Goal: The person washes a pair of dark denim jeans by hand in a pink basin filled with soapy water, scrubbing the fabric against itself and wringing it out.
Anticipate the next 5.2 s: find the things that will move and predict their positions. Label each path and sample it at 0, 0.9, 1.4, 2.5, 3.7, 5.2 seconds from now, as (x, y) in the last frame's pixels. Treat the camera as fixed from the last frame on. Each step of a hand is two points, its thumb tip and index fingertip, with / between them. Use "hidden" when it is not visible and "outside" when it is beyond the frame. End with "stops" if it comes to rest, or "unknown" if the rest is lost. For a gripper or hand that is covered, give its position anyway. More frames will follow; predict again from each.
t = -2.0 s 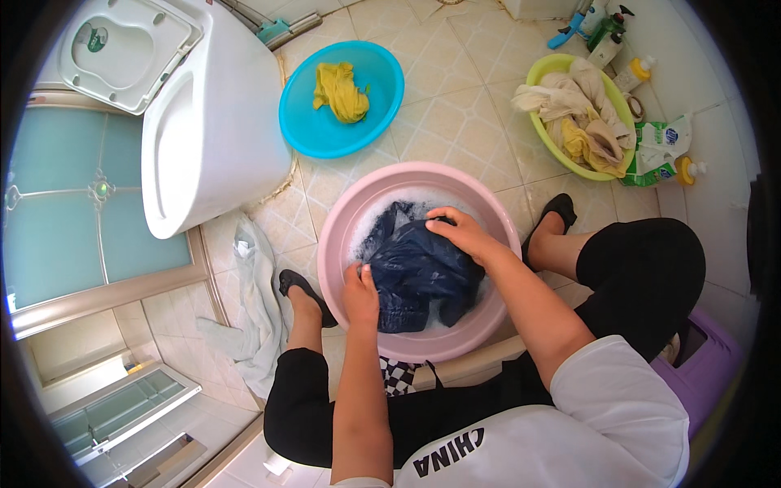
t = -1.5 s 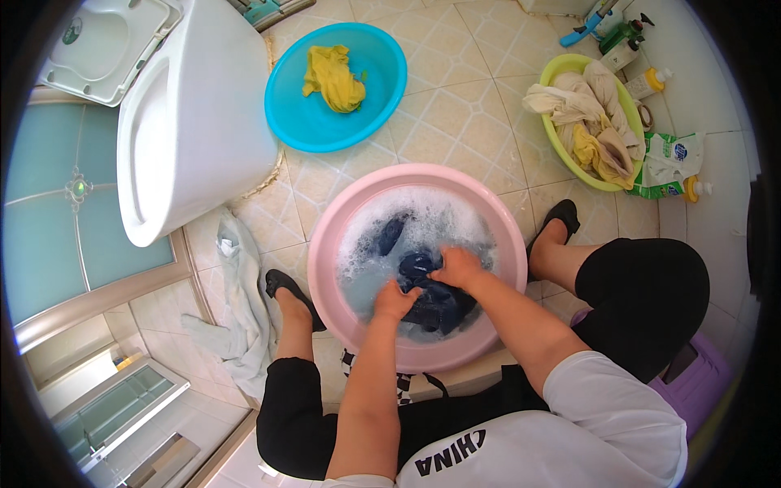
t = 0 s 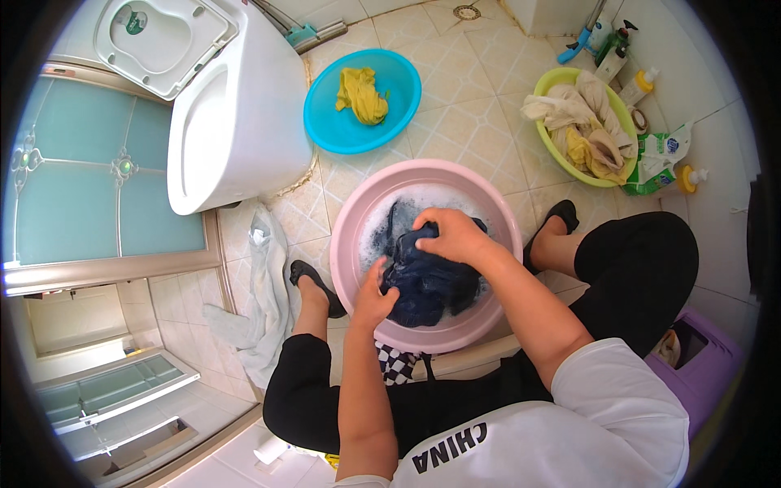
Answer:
dark blue denim jeans: (425, 271) (389, 287) (374, 291) (432, 273) (423, 268) (427, 269)
left hand: (394, 285)/(384, 262) (358, 311)/(342, 300) (297, 309)/(292, 278) (428, 272)/(403, 255) (388, 244)/(378, 243) (388, 253)/(380, 248)
right hand: (419, 248)/(419, 231) (426, 288)/(407, 259) (437, 283)/(430, 271) (447, 264)/(457, 249) (424, 224)/(426, 231) (427, 233)/(432, 230)

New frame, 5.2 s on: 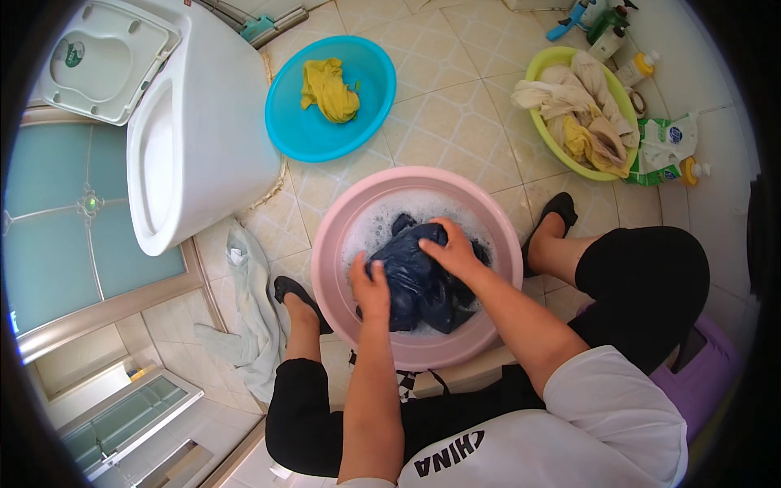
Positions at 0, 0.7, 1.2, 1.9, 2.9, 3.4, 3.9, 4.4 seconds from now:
dark blue denim jeans: (417, 278) (419, 271) (424, 288) (433, 268) (428, 275) (429, 268) (429, 301) (415, 296)
left hand: (375, 263)/(365, 258) (464, 284)/(438, 264) (404, 247)/(399, 257) (440, 263)/(416, 243) (432, 275)/(413, 250) (459, 280)/(439, 257) (421, 267)/(408, 266) (381, 309)/(365, 282)
right hand: (415, 243)/(420, 237) (441, 225)/(417, 244) (415, 242)/(414, 255) (445, 230)/(434, 239) (436, 267)/(438, 239) (447, 224)/(426, 239) (410, 261)/(410, 262) (407, 258)/(411, 251)

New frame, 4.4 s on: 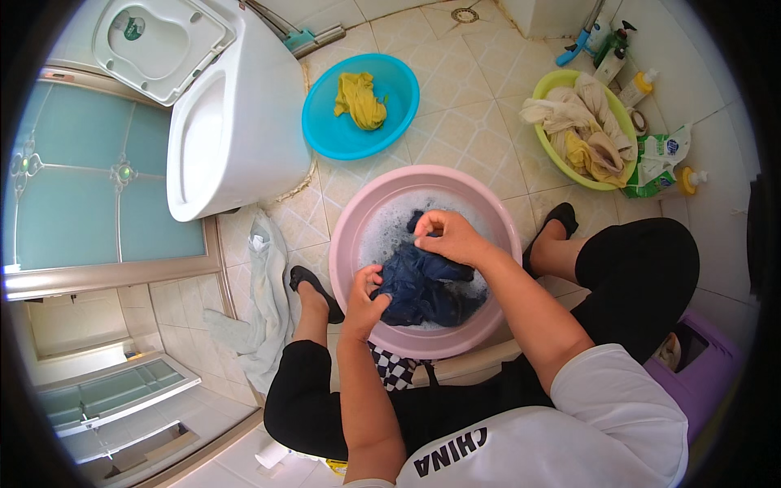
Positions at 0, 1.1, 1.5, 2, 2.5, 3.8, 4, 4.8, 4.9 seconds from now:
dark blue denim jeans: (422, 283) (407, 277) (432, 269) (434, 274) (421, 265) (433, 260) (418, 275) (423, 264) (423, 267)
left hand: (390, 295)/(378, 269) (357, 295)/(348, 279) (428, 275)/(404, 248) (422, 261)/(416, 245) (437, 260)/(427, 257) (451, 276)/(445, 261) (478, 288)/(472, 287) (450, 290)/(441, 274) (468, 284)/(463, 277)
right hand: (417, 244)/(421, 239) (440, 225)/(433, 228) (452, 266)/(451, 231) (442, 228)/(448, 228) (422, 236)/(418, 242) (445, 229)/(428, 240) (431, 229)/(423, 242) stops

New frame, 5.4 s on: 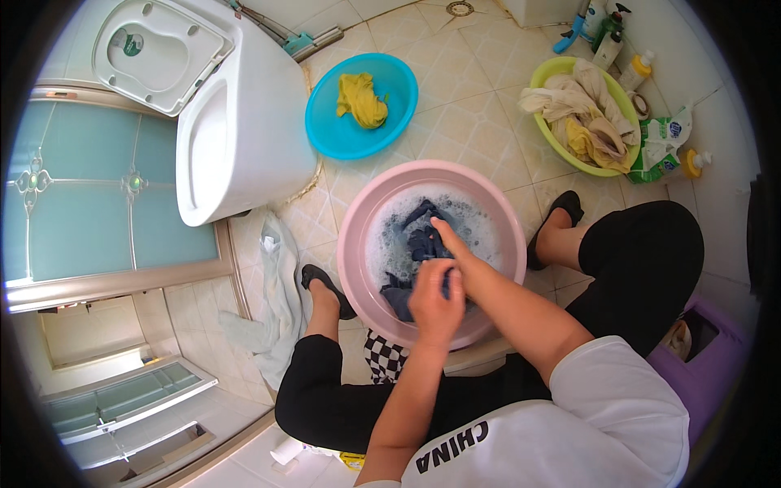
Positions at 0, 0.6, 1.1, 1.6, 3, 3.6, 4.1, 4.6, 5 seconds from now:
dark blue denim jeans: (421, 259) (423, 267) (419, 275) (422, 276) (426, 282) (438, 288) (414, 282) (431, 283) (439, 268)
left hand: (455, 272)/(448, 263) (472, 274)/(471, 271) (379, 283)/(379, 277) (412, 284)/(402, 261) (396, 252)/(393, 263) (413, 268)/(404, 253) (480, 276)/(470, 284) (406, 257)/(404, 267) (418, 283)/(416, 282)
right hand: (428, 221)/(420, 241) (435, 232)/(430, 247) (436, 221)/(430, 228) (430, 230)/(429, 226) (421, 233)/(424, 241) (448, 259)/(453, 236) (433, 224)/(426, 240) (419, 236)/(418, 242) (445, 186)/(441, 199)

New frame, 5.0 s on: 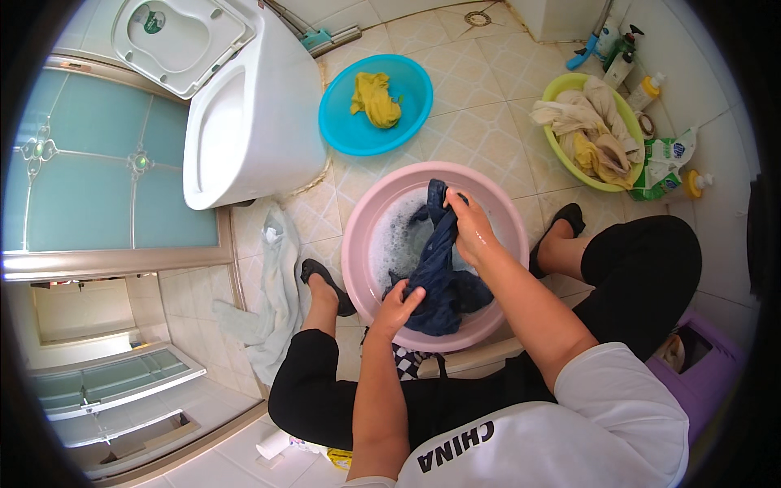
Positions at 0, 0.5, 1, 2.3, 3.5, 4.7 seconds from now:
dark blue denim jeans: (439, 271) (424, 274) (421, 283) (418, 269) (426, 264) (421, 269)
left hand: (417, 285)/(414, 284) (389, 272)/(393, 280) (401, 275)/(401, 257) (351, 281)/(348, 287) (363, 246)/(351, 245) (472, 265)/(454, 258)
right hand: (450, 189)/(445, 202) (439, 225)/(452, 215) (406, 274)/(413, 254) (458, 263)/(464, 266) (460, 223)/(465, 210) (443, 223)/(427, 239)

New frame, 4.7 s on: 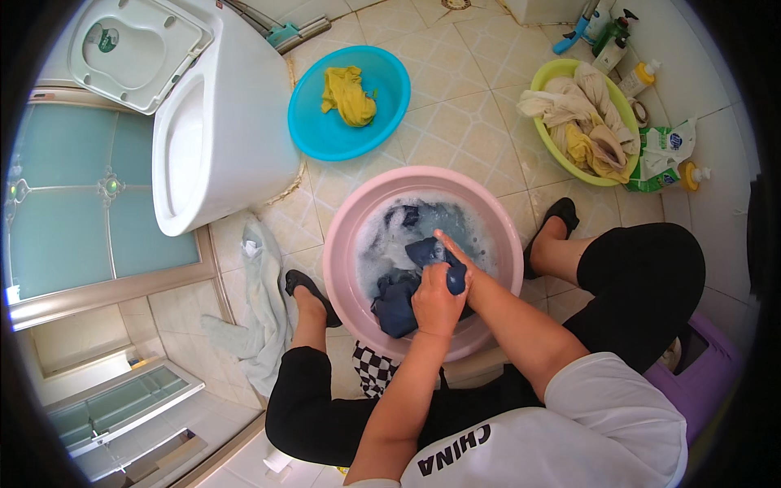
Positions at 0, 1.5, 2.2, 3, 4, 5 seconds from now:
left hand: (468, 274)/(449, 267) (477, 282)/(461, 264) (368, 268)/(365, 269) (428, 274)/(419, 247) (378, 271)/(370, 271) (474, 294)/(474, 294)
right hand: (436, 227)/(419, 244) (453, 223)/(426, 242) (432, 228)/(436, 221) (436, 233)/(428, 242) (432, 236)/(437, 239) (439, 227)/(430, 245)

